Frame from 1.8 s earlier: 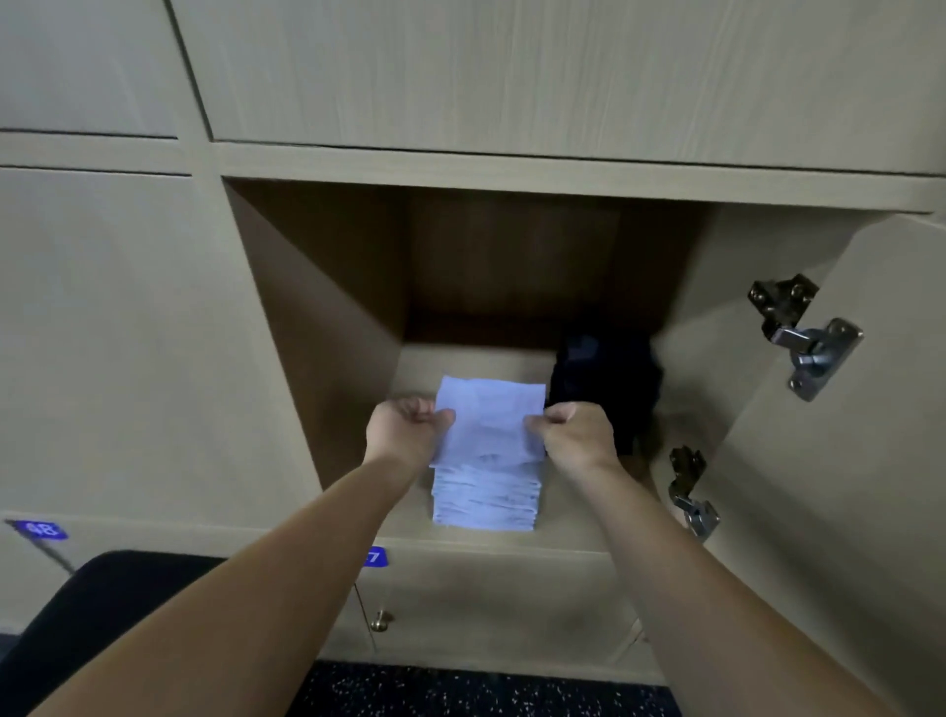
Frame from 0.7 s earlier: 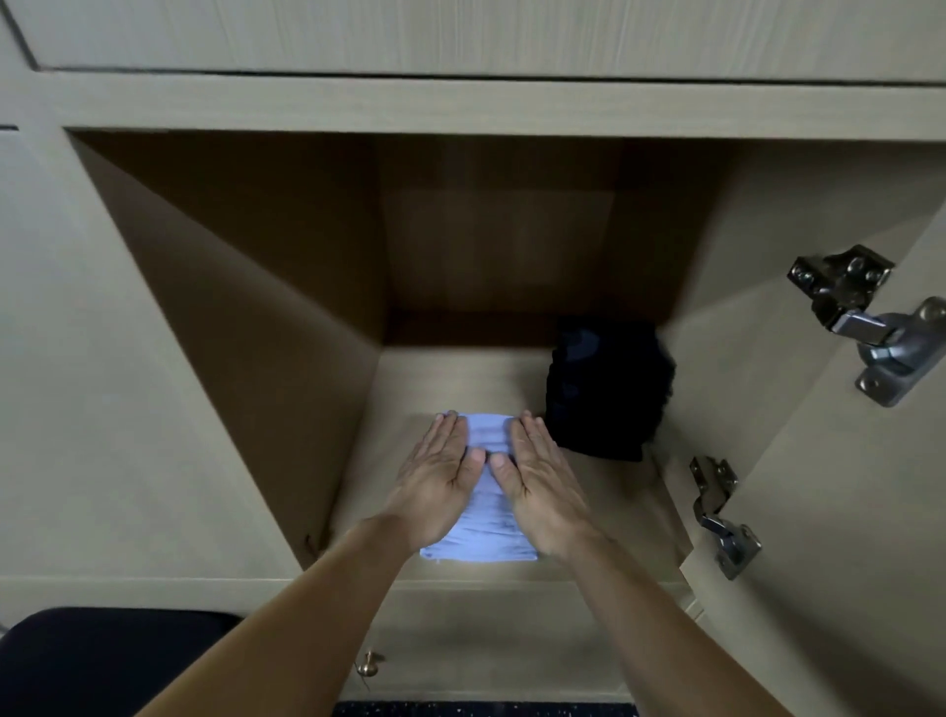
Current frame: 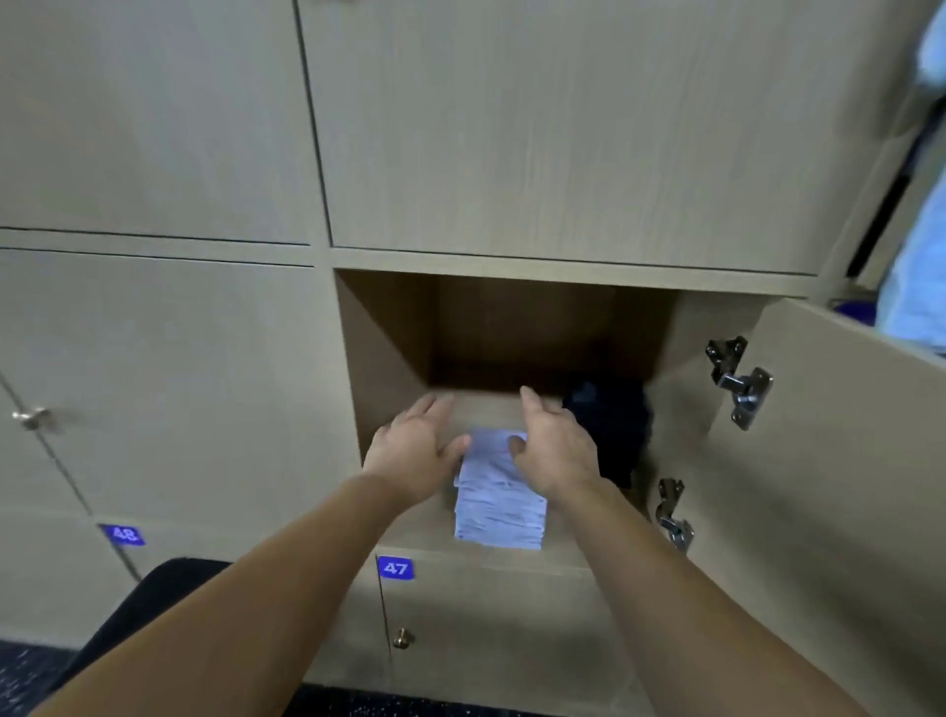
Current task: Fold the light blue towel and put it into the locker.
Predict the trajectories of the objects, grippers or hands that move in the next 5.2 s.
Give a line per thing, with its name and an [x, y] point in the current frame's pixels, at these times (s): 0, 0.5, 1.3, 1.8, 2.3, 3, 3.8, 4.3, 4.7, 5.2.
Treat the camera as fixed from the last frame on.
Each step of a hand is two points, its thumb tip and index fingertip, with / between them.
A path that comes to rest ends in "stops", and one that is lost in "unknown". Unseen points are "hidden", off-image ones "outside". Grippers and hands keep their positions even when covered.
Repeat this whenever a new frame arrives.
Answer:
light blue towel: hidden outside outside outside outside outside [56, 559] [16, 486] [47, 489] [225, 575]
left hand: [468, 430]/[449, 384] [240, 533]/[204, 459] outside outside outside outside outside outside outside [197, 492]/[113, 558]
right hand: [512, 431]/[527, 381] [333, 510]/[356, 439] outside outside outside outside [25, 501]/[45, 516] [15, 402]/[43, 414] outside/[118, 377] [209, 568]/[225, 564]

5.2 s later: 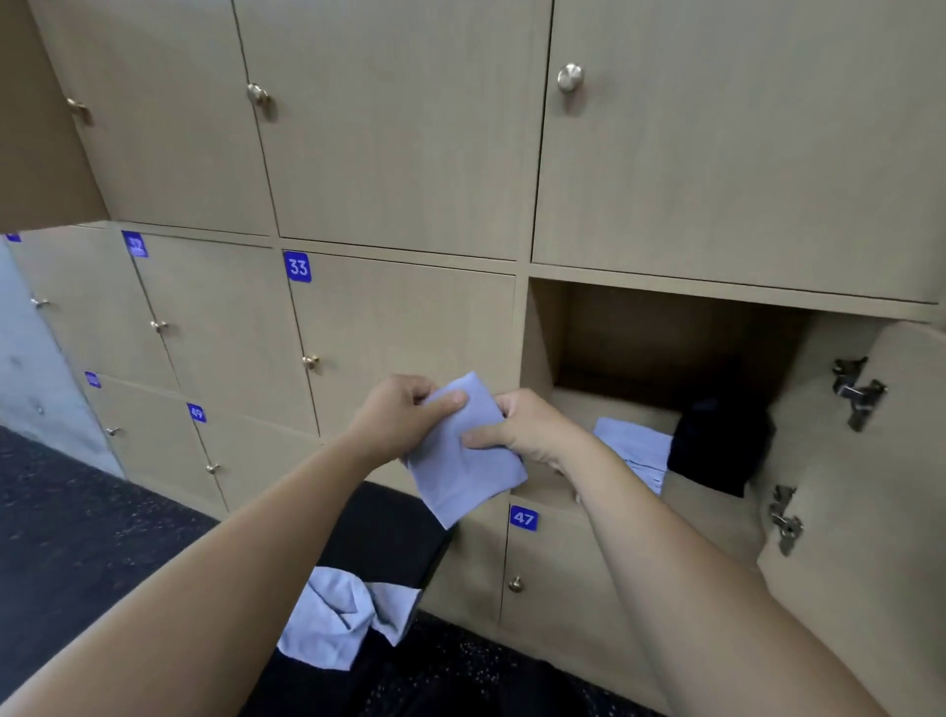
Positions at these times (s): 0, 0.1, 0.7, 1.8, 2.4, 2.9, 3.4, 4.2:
light blue towel: [463, 451] [484, 435] [595, 455] [628, 436] stops
left hand: [462, 395]/[425, 419] [474, 382]/[439, 411] [556, 447]/[549, 471] [601, 428]/[595, 426] [617, 448]/[604, 424] [614, 417]/[599, 386] [547, 397]/[525, 358] [244, 563]/[228, 527]
right hand: [464, 439]/[476, 435] [489, 441]/[496, 439] [634, 448]/[653, 469] [651, 436]/[658, 433] [628, 443]/[647, 427] [641, 427]/[652, 408] [597, 393]/[612, 365] [351, 546]/[365, 523]

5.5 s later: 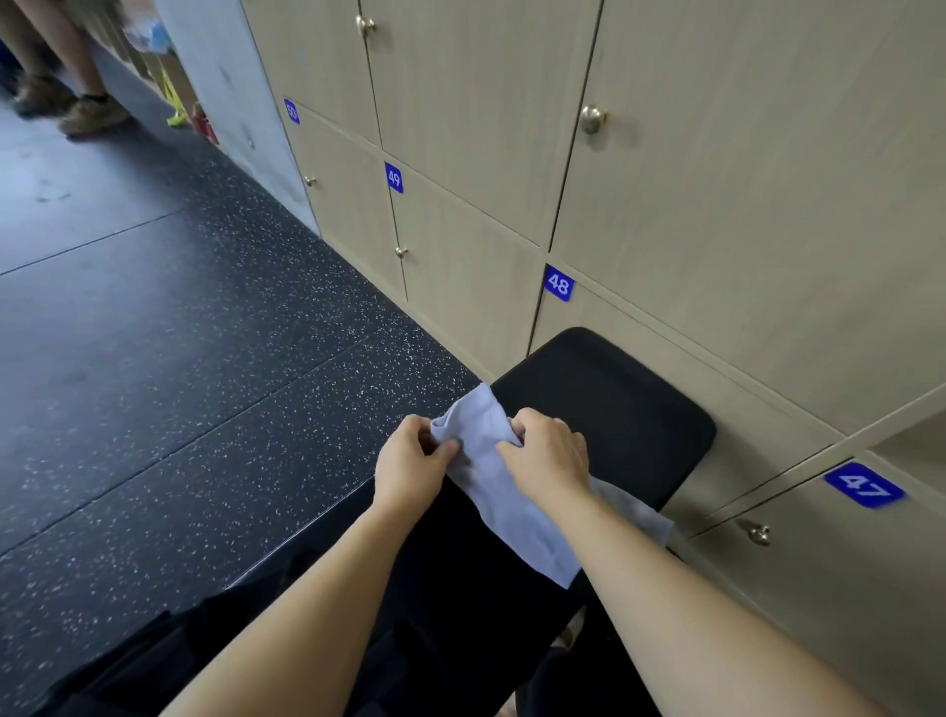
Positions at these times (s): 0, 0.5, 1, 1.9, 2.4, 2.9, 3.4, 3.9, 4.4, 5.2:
light blue towel: [500, 480] [561, 399] [761, 359] outside outside outside outside outside outside outside
left hand: [453, 442]/[438, 440] [498, 343]/[476, 350] [787, 142]/[728, 221] outside outside outside outside outside outside outside
right hand: [510, 437]/[523, 444] [602, 387]/[638, 404] outside/[895, 200] outside outside outside outside outside outside outside

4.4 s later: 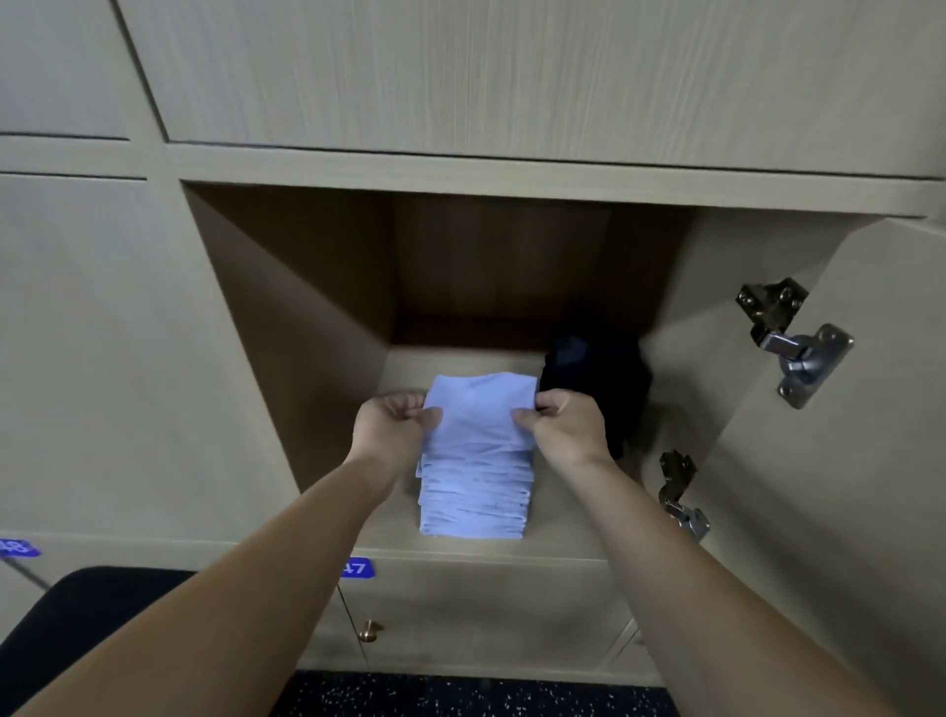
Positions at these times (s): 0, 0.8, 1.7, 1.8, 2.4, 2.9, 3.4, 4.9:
left hand: [436, 412]/[445, 410] [475, 419]/[462, 384] [461, 425]/[440, 375] [447, 418]/[427, 363] [77, 638]/[59, 516] outside outside unknown
right hand: [515, 413]/[518, 413] [484, 423]/[501, 392] [500, 414]/[513, 369] [506, 409]/[517, 360] [280, 597]/[319, 502] outside outside unknown

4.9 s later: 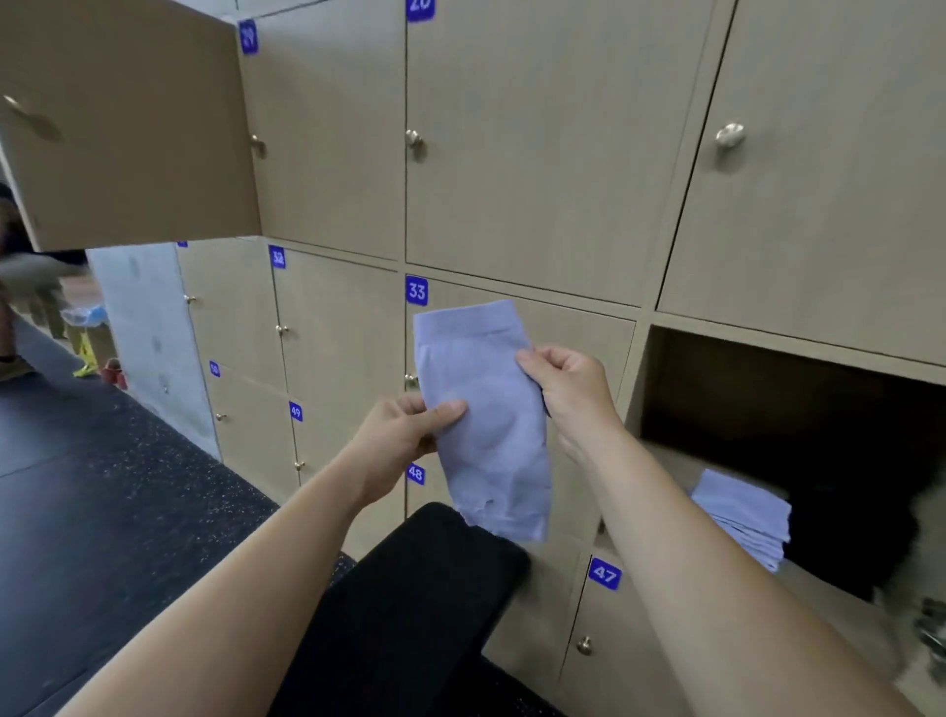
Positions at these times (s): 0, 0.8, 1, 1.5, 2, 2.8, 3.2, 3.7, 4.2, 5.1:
light blue towel: [485, 418] [534, 407] [538, 412] [551, 458] [585, 438] [686, 508] [729, 517] [749, 486] [745, 499] [740, 492]
left hand: [465, 403]/[472, 411] [485, 357]/[477, 388] [490, 350]/[497, 373] [544, 375]/[531, 402] [535, 395]/[564, 424] [665, 444]/[649, 494] [707, 496]/[692, 507] [731, 463]/[711, 473] [727, 473]/[706, 471] [731, 504]/[715, 479]
right hand: [516, 358]/[516, 371] [565, 356]/[578, 378] [572, 359]/[583, 379] [566, 405]/[584, 364] [620, 389]/[627, 416] [741, 481]/[759, 520] [762, 532]/[770, 550] [788, 481]/[792, 506] [790, 496]/[794, 500] [748, 507]/[765, 496]

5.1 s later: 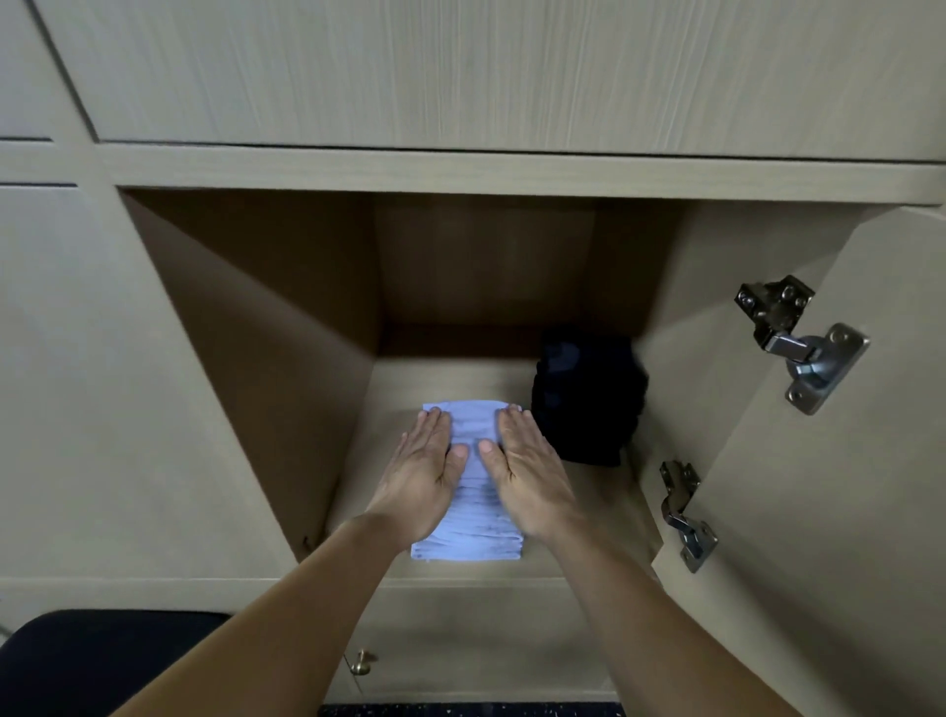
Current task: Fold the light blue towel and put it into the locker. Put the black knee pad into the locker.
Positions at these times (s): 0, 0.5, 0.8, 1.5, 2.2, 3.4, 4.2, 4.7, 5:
light blue towel: [473, 429] [473, 429] [473, 429] [471, 367] [497, 355] [519, 379] hidden hidden hidden
stack of folded light blue towels: [470, 520] [470, 520] [453, 498] [463, 427] [486, 420] [492, 382] [492, 382] hidden hidden
left hand: [462, 443]/[442, 408] [462, 557]/[384, 467] [481, 581]/[406, 472] [478, 479]/[432, 420] [499, 465]/[458, 409] [348, 542]/[296, 453] unknown
right hand: [481, 440]/[501, 407] [472, 492]/[479, 385] [482, 511]/[458, 413] [487, 412]/[464, 365] [520, 404]/[494, 355] [430, 485]/[455, 387] unknown

